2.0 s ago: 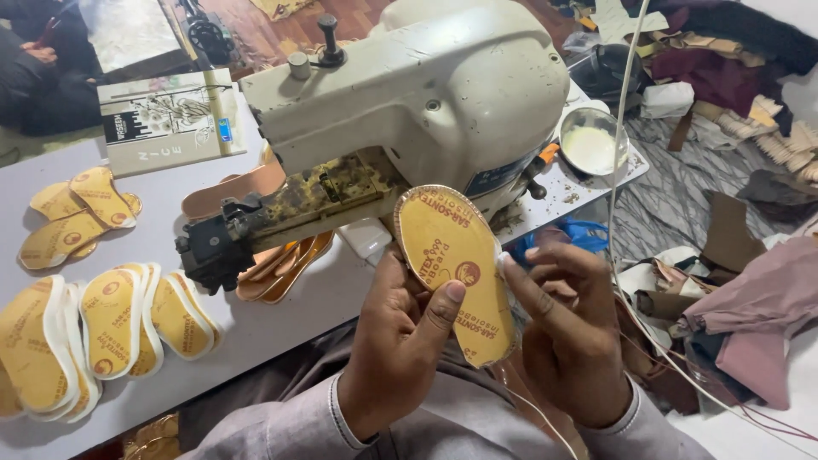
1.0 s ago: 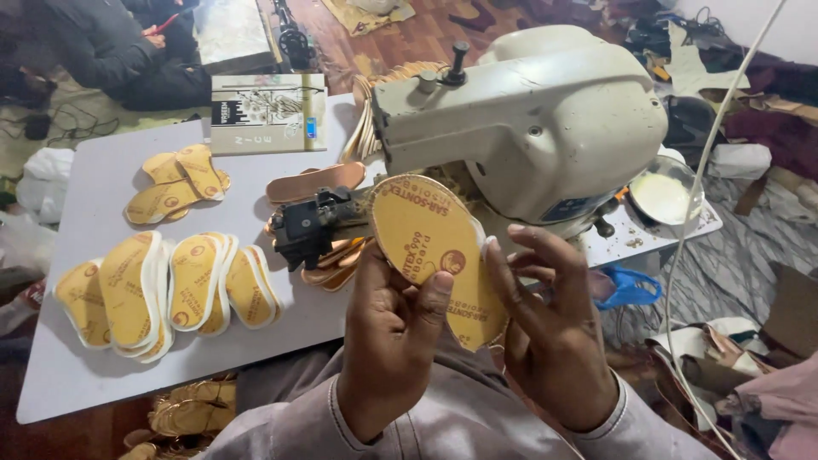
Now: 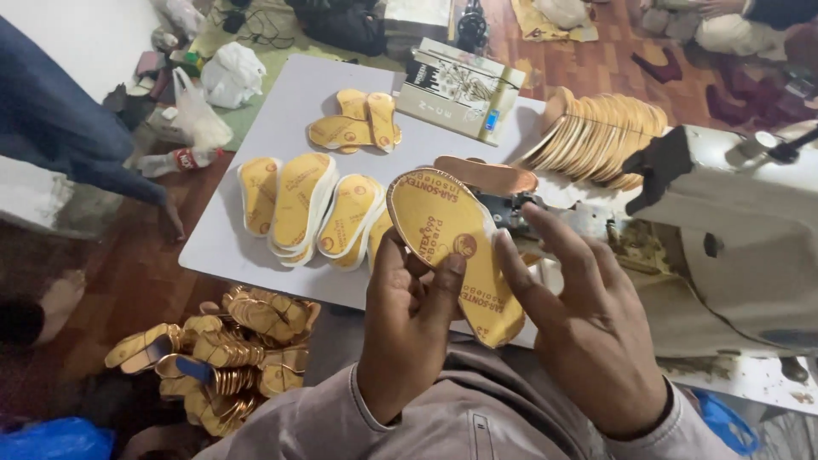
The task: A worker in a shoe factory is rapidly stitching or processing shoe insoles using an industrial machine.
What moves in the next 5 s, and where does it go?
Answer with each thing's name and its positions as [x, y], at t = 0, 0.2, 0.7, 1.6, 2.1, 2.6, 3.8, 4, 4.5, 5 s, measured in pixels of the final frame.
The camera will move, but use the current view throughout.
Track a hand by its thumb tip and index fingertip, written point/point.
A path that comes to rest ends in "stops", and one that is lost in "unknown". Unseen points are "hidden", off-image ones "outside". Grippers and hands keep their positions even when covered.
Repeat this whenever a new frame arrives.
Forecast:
yellow insole with copper backing: [455, 253] [437, 255] [406, 246] [369, 128] stops
yellow insole with copper backing: [348, 215] [348, 215] [348, 215] [365, 199] [395, 256] [377, 245] [365, 226] [412, 234] [447, 287] [406, 250]
left hand: [457, 263]/[445, 222] [445, 270]/[437, 231] [409, 258]/[398, 220] [371, 219]/[349, 178] [392, 239]/[366, 186] [375, 218]/[361, 178] [345, 189]/[348, 173] [385, 218]/[373, 196] [461, 291]/[458, 259] [406, 238]/[402, 224]
right hand: [567, 289]/[502, 242] [516, 276]/[472, 227] [500, 303]/[450, 249] [515, 339]/[494, 265] [486, 277]/[455, 209] [493, 275]/[441, 208] [453, 344]/[417, 298] [458, 296]/[503, 222] [477, 280]/[482, 221] [457, 340]/[448, 286]

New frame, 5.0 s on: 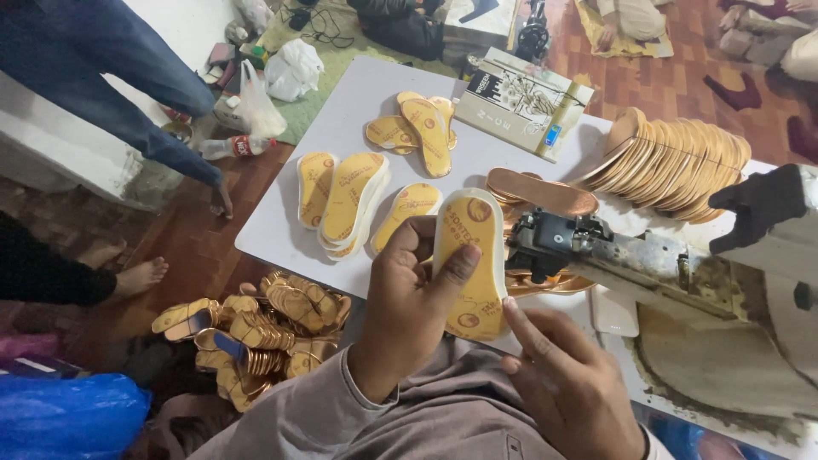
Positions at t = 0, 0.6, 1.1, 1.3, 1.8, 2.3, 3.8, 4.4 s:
yellow insole with copper backing: [470, 263] [465, 253] [510, 278] [491, 271] [528, 305] [505, 269] [562, 240] [561, 234]
left hand: [473, 252]/[466, 236] [466, 247]/[459, 230] [513, 289]/[499, 265] [499, 282]/[482, 260] [533, 322]/[526, 295] [517, 266]/[500, 234] [555, 237]/[543, 241] [561, 236]/[553, 215]
right hand: [509, 362]/[507, 305] [534, 333]/[541, 306] [525, 307]/[536, 236] [566, 288]/[565, 254] [571, 271]/[558, 290] [525, 320]/[531, 292] [786, 238]/outside [772, 228]/outside

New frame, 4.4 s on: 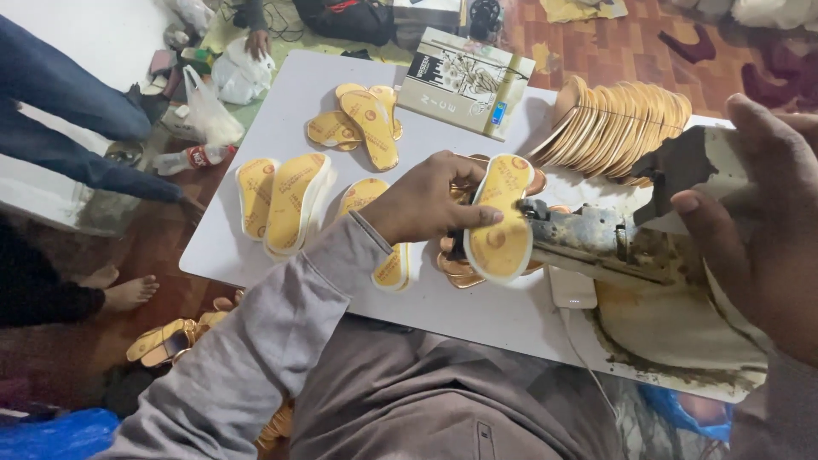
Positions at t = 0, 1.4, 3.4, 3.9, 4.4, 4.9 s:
yellow insole with copper backing: [501, 217] [482, 211] [460, 195] [500, 212] [487, 260] [505, 222]
left hand: [500, 219]/[493, 198] [495, 202]/[469, 191] [472, 211]/[376, 170] [514, 204]/[512, 202] [510, 229]/[480, 218] [499, 208]/[496, 180]

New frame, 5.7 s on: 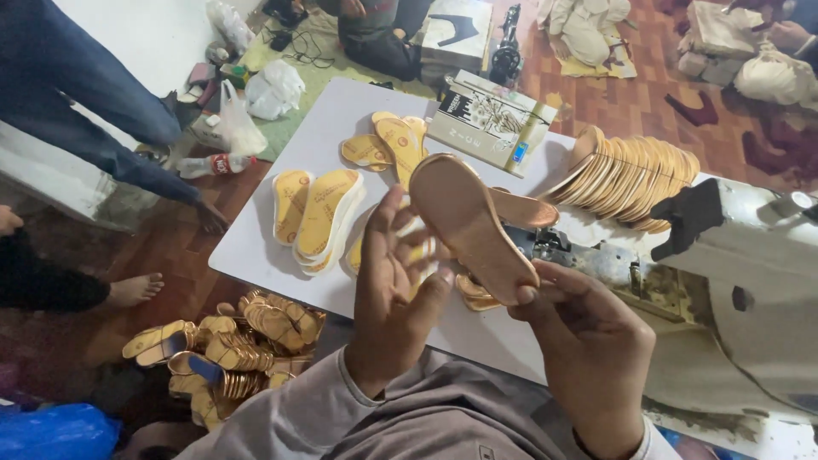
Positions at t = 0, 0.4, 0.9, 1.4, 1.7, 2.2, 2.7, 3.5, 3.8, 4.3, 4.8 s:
yellow insole with copper backing: [472, 229] [466, 255] [506, 300] [480, 261] [480, 261] hidden hidden hidden hidden hidden hidden
yellow insole with handwritten 24: [358, 250] [358, 250] [383, 234] [396, 227] [397, 220] [471, 274] [497, 290] [525, 259] [557, 285] [523, 254] [529, 252]
left hand: [440, 278]/[410, 209] [478, 286]/[469, 273] [385, 251]/[374, 227] [404, 257]/[380, 209] [377, 227]/[366, 201] [428, 258]/[443, 227] [485, 307]/[492, 275] [495, 274]/[498, 268] [535, 299]/[514, 290] [518, 238]/[498, 228] [526, 245]/[508, 224]
right hand: [525, 292]/[538, 267] [531, 297]/[524, 286] [523, 316]/[513, 323] [497, 305]/[524, 285] [492, 339]/[479, 324] [477, 313]/[459, 311] [533, 300]/[490, 282] [551, 295]/[552, 292] [545, 280]/[554, 286] [681, 245]/[787, 166] [676, 235]/[743, 156]

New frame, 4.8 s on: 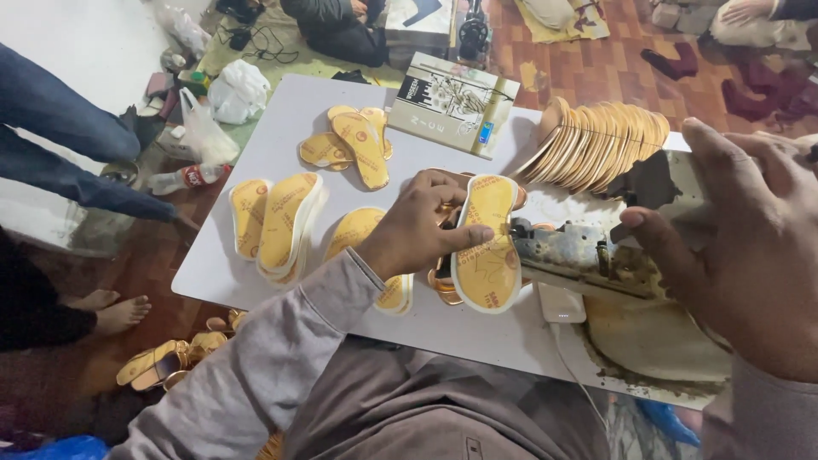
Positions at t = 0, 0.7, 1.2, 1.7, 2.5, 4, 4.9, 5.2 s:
yellow insole with handwritten 24: [488, 243] [465, 206] [440, 219] [465, 231] [479, 266] [450, 218] [478, 277] [491, 251]
left hand: [487, 235]/[469, 213] [461, 195]/[433, 210] [448, 217]/[437, 246] [476, 217]/[465, 190] [486, 250]/[446, 262] [459, 218]/[390, 173] [497, 260]/[455, 245] [497, 247]/[467, 236]
right hand: [631, 213]/[694, 119] [634, 204]/[690, 131] [636, 201]/[679, 132] [640, 208]/[689, 136] stops

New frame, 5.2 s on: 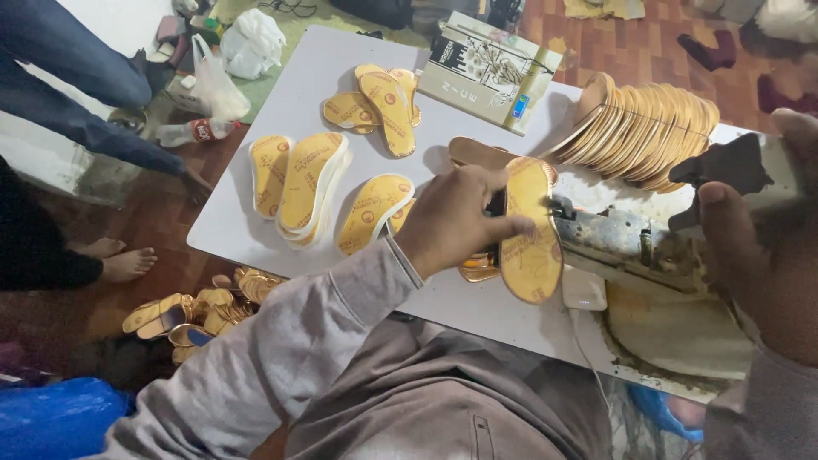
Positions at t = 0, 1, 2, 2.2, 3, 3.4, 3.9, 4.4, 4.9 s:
yellow insole with handwritten 24: [530, 230] [681, 337] outside outside [731, 391] [568, 331] [488, 270] [447, 248] [417, 222]
left hand: [538, 227]/[505, 213] [744, 429]/[729, 427] outside outside [754, 447]/[752, 427] [590, 372]/[591, 373] [521, 345]/[495, 356] [486, 311]/[467, 324] [428, 258]/[437, 249]
right hand: [704, 195]/[768, 120] [720, 440]/[714, 417] outside outside outside [628, 430]/[623, 420] [560, 374]/[564, 367] [548, 336]/[536, 318] [548, 326]/[539, 312]

